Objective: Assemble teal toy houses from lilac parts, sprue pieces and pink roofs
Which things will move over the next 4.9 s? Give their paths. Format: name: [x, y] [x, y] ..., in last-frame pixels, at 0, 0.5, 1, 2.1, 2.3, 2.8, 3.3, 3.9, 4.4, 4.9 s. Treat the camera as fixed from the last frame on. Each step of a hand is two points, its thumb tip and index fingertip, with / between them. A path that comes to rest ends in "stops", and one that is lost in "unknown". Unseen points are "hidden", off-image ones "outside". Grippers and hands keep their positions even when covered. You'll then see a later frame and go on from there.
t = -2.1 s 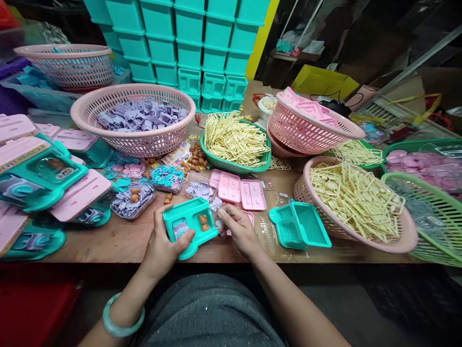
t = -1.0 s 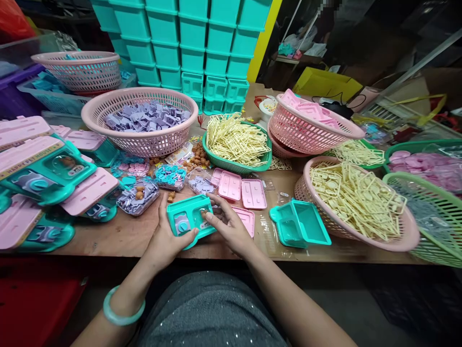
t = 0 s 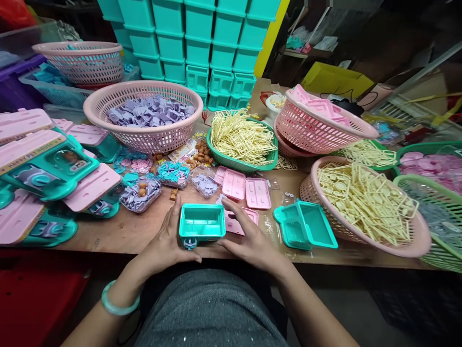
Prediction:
teal toy house body: [201, 225] [205, 215] stops
bunch of cream sprue pieces: hidden hidden hidden [246, 173] [245, 173] [248, 180] [244, 181] [279, 181] [297, 209] [279, 204]
left hand: [200, 257]/[175, 196] [201, 239]/[184, 190] [243, 150]/[230, 142] [249, 163]/[263, 159] [248, 164]/[262, 160] [252, 169]/[265, 168] [246, 170]/[261, 169] [284, 171]/[272, 150] [304, 208]/[303, 198] [258, 177]/[286, 185]
right hand: [222, 242]/[223, 201] [246, 213]/[239, 210] [245, 140]/[247, 141] [269, 163]/[273, 159] stops

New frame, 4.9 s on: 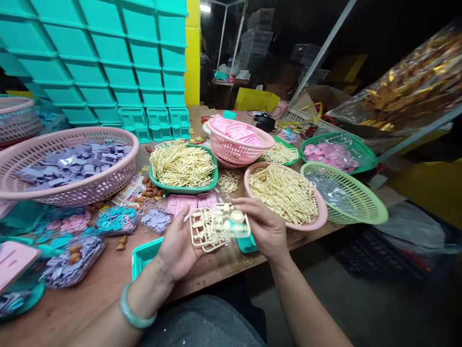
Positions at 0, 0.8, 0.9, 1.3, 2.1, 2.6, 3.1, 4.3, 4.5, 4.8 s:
teal toy house body: [148, 258] [148, 258] [148, 258] [148, 258] [148, 258] [148, 258] [148, 258] [149, 268] stops
bunch of cream sprue pieces: [211, 228] [104, 257] [107, 254] [113, 248] [91, 258] [95, 253] [99, 249] [148, 265] stops
small clear sticker packet: hidden hidden hidden hidden hidden [125, 196] [111, 198] hidden hidden hidden
left hand: [193, 207]/[217, 208] [97, 244]/[106, 230] [103, 243]/[107, 232] [111, 239]/[110, 232] [84, 244]/[86, 235] [91, 240]/[95, 231] [88, 234]/[100, 225] [151, 284]/[142, 250] [152, 284]/[138, 267] [151, 283]/[141, 262]
right hand: [240, 212]/[235, 207] [176, 213]/[169, 210] [173, 207]/[168, 206] [164, 202]/[166, 201] [132, 195]/[130, 198] [133, 193]/[136, 196] [125, 192]/[119, 196] [165, 257]/[152, 260] [166, 257]/[157, 260] [159, 261]/[153, 261]

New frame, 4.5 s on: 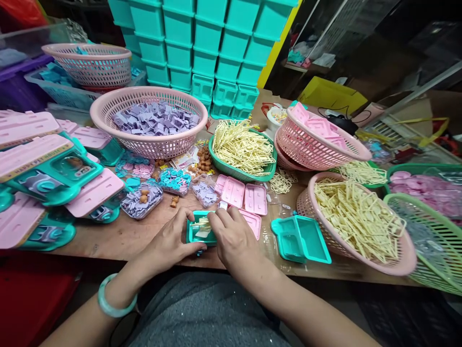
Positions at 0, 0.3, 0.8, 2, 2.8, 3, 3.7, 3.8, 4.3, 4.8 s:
teal toy house body: [202, 230] [199, 230] [203, 229] [201, 226] [203, 239] [195, 239] [189, 248] [188, 248] [200, 241] [206, 246]
pink toy roof: [251, 224] [251, 224] [251, 224] [250, 231] [220, 218] [210, 221] [195, 228] [196, 228] [197, 213] [202, 221]
left hand: [204, 244]/[194, 225] [202, 243]/[196, 222] [201, 241]/[202, 210] [195, 237]/[193, 204] [199, 213]/[218, 198] [178, 225]/[190, 197] [188, 232]/[190, 206] [185, 232]/[187, 206] [186, 217]/[187, 203] [197, 253]/[190, 206]
right hand: [219, 227]/[209, 226] [210, 227]/[205, 225] [213, 234]/[199, 213] [258, 233]/[254, 231] [212, 231]/[213, 206] [212, 236]/[202, 207] [196, 258]/[188, 212] [195, 254]/[187, 211] [220, 246]/[214, 200] [217, 260]/[216, 212]

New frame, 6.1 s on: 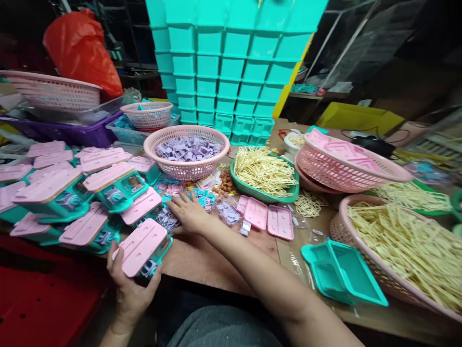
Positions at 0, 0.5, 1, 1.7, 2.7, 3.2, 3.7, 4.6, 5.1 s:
teal toy house body: [152, 257] [159, 249] [166, 242] stops
teal toy house body: [343, 274] [343, 274] [336, 261] [224, 253] [235, 254] [243, 257] [243, 255] [249, 257] [224, 251]
pink toy roof: [140, 247] [148, 237] [157, 228] stops
small lilac peg: hidden hidden hidden hidden [238, 254] [248, 252] [245, 251] [243, 256] [221, 267]
right hand: [173, 234]/[168, 203] [193, 215]/[188, 195] [328, 268]/[335, 254] [238, 216]/[240, 214] [246, 255]/[239, 253] [252, 253]/[249, 256] [253, 253]/[249, 256] [281, 255]/[272, 243] [250, 220]/[247, 221]

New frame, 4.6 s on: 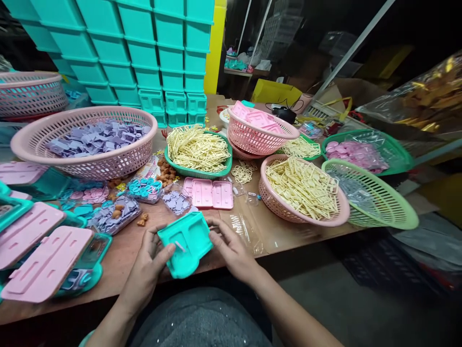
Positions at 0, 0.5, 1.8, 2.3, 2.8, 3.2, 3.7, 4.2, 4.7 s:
teal toy house body: [186, 245] [161, 249] [157, 243] [157, 243] [164, 244] [168, 244] [161, 252] [176, 250] [166, 243]
small lilac peg: [180, 247] [160, 267] hidden [152, 261] [160, 257] [164, 255] [148, 255] [172, 267] [157, 264]
handful of lilac parts: hidden hidden [120, 147] [117, 80] [213, 215] [216, 211] [210, 221] hidden hidden
left hand: [173, 238]/[167, 227] [155, 262]/[143, 233] [112, 139]/[108, 135] [121, 109]/[111, 74] unknown
right hand: [211, 231]/[205, 223] [181, 208]/[178, 210] [115, 145]/[116, 138] [114, 94]/[111, 81] [214, 225]/[205, 221] [219, 213]/[217, 216] [214, 218]/[208, 217] [189, 200]/[193, 211] [112, 161]/[114, 170]

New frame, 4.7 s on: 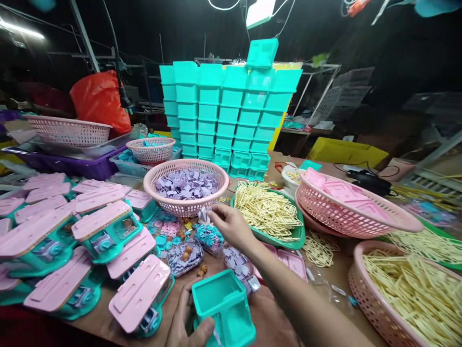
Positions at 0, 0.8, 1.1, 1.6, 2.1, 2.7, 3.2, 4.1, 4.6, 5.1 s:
teal toy house body: [222, 308] [238, 323] [232, 317] [230, 321] [231, 321] outside outside [240, 336] [247, 342] [247, 342]
small lilac peg: [217, 337] [235, 326] [229, 316] [227, 320] [208, 345] outside [238, 346] [240, 331] [256, 343] [259, 344]
small brown bear figure: [202, 270] [202, 270] [202, 270] [202, 270] [202, 270] hidden hidden [268, 333] [278, 340] [280, 344]
clear plastic window cover: hidden hidden hidden hidden hidden hidden hidden outside [308, 343] outside
left hand: [211, 312]/[204, 276] [241, 300]/[234, 298] [238, 295]/[232, 288] [230, 297]/[224, 288] [239, 320]/[220, 297] [187, 338]/[185, 316] [247, 316]/[242, 317] [256, 313]/[241, 312] [276, 329]/[250, 314] [276, 326]/[251, 310]
right hand: [207, 208]/[204, 214] [331, 329]/[329, 323] [324, 346]/[317, 342] [288, 339]/[279, 318] [254, 344]/outside [204, 273]/[203, 276] outside outside [313, 335]/outside outside/[294, 324]

